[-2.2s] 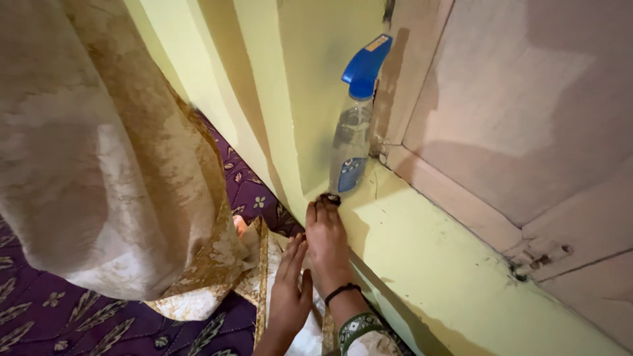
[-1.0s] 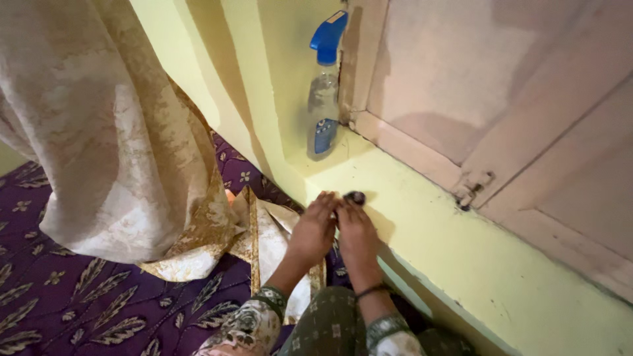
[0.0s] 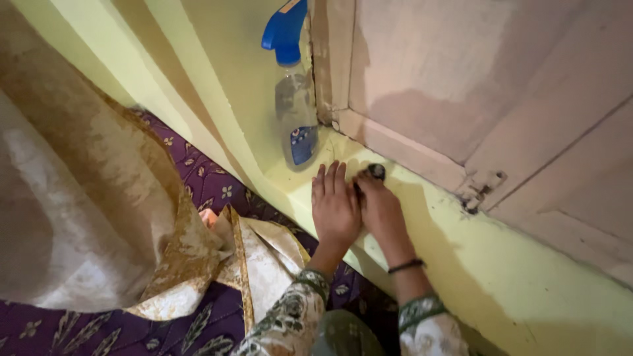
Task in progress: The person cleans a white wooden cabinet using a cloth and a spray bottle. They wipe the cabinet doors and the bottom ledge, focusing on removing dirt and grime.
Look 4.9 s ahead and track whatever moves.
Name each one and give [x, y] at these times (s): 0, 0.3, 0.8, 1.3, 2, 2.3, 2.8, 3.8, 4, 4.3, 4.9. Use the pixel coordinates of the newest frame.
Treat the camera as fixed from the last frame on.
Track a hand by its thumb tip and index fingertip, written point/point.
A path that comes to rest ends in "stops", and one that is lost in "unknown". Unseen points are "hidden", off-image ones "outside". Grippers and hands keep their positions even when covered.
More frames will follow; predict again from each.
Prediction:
dark patterned cloth: [371, 176] [362, 146] [485, 254] [464, 270] [531, 333] [521, 325] [501, 302] [482, 316] [480, 319] [452, 259] [385, 230]
left hand: [352, 187]/[343, 165] [358, 195]/[341, 160] [361, 190]/[348, 165] [357, 186]/[342, 163] [364, 189]/[350, 166] [364, 188]/[348, 164] [366, 188]/[351, 164] [368, 192]/[352, 169] [367, 192]/[352, 170] stops
right hand: [361, 192]/[357, 175] [346, 158]/[343, 152] [477, 261]/[475, 240] [442, 267]/[450, 259] [517, 331]/[529, 319] [507, 324]/[518, 311] [486, 306]/[491, 288] [468, 320]/[475, 304] [465, 323]/[474, 306] [437, 259]/[443, 247] [379, 238]/[377, 226]

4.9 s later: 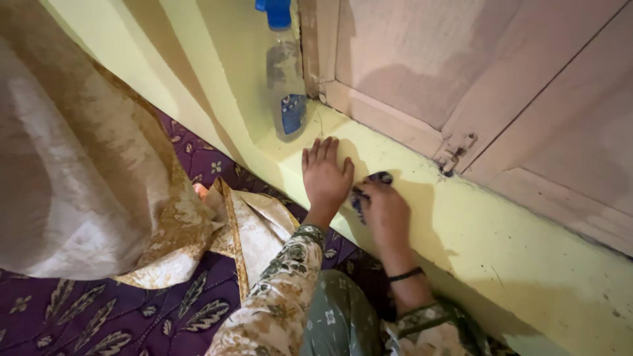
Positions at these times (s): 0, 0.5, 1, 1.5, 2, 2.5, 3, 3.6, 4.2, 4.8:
dark patterned cloth: [369, 191] [393, 205] [406, 215] [406, 217] [401, 216] [395, 220] [369, 208] [460, 251] [361, 149] [511, 266]
left hand: [348, 160]/[334, 139] [346, 161]/[335, 143] [345, 161]/[334, 142] [345, 159]/[335, 141] [347, 161]/[337, 142] [345, 158]/[338, 139] [336, 159]/[340, 141] [337, 165]/[348, 156] [335, 166]/[346, 157] [340, 167]/[350, 161]
right hand: [364, 199]/[362, 188] [386, 214]/[385, 198] [397, 225]/[397, 208] [392, 223]/[397, 206] [391, 225]/[392, 206] [387, 230]/[386, 209] [369, 230]/[357, 209] [450, 255]/[461, 238] [354, 160]/[353, 144] [496, 266]/[511, 249]

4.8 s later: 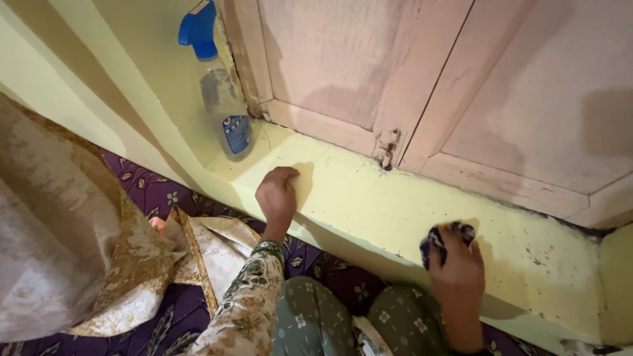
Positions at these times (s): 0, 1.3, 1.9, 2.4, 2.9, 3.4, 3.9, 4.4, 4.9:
dark patterned cloth: [445, 242] [490, 263] [401, 192] [487, 246] [419, 243] [421, 203] [481, 220] [417, 223] [393, 110]
left hand: [285, 180]/[293, 173] [310, 165]/[284, 146] [323, 167]/[298, 149] [323, 168]/[301, 154] [323, 171]/[305, 156] [321, 170]/[307, 159] [322, 168]/[313, 163] [322, 170]/[307, 158] [332, 176]/[314, 156]
right hand: [434, 246]/[443, 227] [469, 266]/[477, 251] [390, 200]/[390, 186] [468, 244]/[482, 234] [404, 254]/[402, 236] [405, 205]/[406, 201] [465, 224]/[468, 211] [408, 234]/[408, 216] [388, 135]/[375, 124]

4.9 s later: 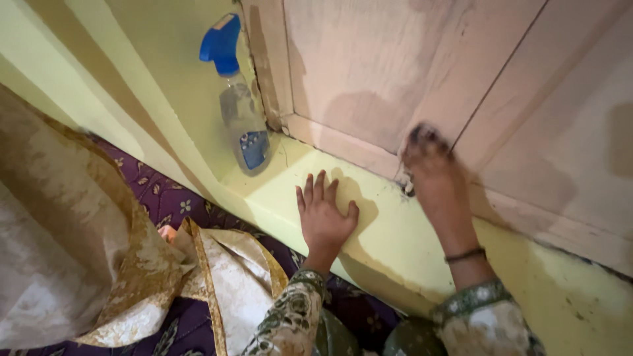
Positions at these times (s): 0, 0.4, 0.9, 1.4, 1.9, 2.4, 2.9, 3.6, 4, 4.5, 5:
dark patterned cloth: [425, 141] [464, 68] [411, 106] [392, 134] [406, 89] [393, 101] [378, 146] [476, 152] [443, 210] [435, 225] [439, 225]
left hand: [353, 204]/[335, 181] [358, 206]/[340, 183] [362, 209]/[343, 186] [359, 208]/[343, 189] [359, 210]/[343, 186] [360, 206]/[339, 178] [363, 206]/[339, 175] [364, 206]/[341, 175] [369, 209]/[346, 180] stops
right hand: [418, 167]/[404, 154] [448, 103]/[435, 69] [418, 139]/[396, 125] [396, 165]/[386, 157] [404, 132]/[381, 105] [396, 136]/[376, 107] [377, 170]/[371, 154] [476, 187]/[466, 166] [448, 226]/[437, 209] [432, 245]/[427, 224] [434, 245]/[432, 226]

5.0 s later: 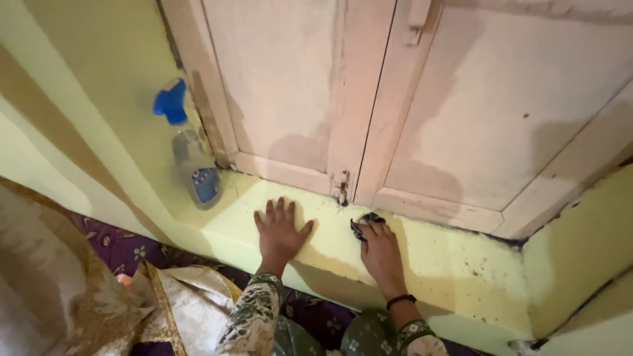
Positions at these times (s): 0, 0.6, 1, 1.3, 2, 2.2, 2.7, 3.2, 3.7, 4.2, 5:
dark patterned cloth: [366, 224] [428, 64] outside outside outside outside outside outside outside outside outside
left hand: [310, 223]/[290, 202] [311, 75]/[302, 29] outside outside outside outside outside outside outside outside outside
right hand: [365, 242]/[361, 226] [441, 88]/[430, 59] outside [427, 20]/outside outside [422, 16]/outside outside outside outside outside outside

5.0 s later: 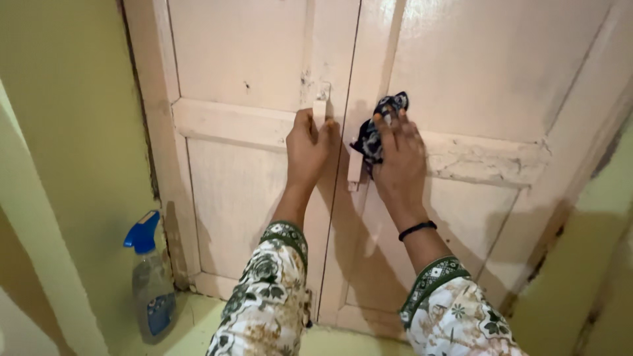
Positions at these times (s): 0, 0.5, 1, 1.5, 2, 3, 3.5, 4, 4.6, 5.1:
dark patterned cloth: [379, 130] [434, 164] [402, 123] [391, 122] [540, 151] [512, 176] [518, 143] [432, 112] [523, 169] [532, 148]
left hand: [330, 122]/[319, 118] [331, 120]/[322, 115] [334, 116]/[323, 114] [324, 115]/[316, 103] [334, 116]/[323, 107] [338, 118]/[329, 113] [337, 119]/[329, 113] [339, 120]/[328, 118] [341, 122]/[334, 115] [338, 120]/[333, 114]
right hand: [382, 154]/[379, 115] [451, 171]/[432, 144] [414, 134]/[404, 108] [390, 142]/[378, 117] [546, 165]/[532, 139] [521, 183]/[517, 156] [488, 154]/[502, 143] [432, 109]/[439, 83] [515, 178]/[526, 156] [541, 147]/[551, 126]

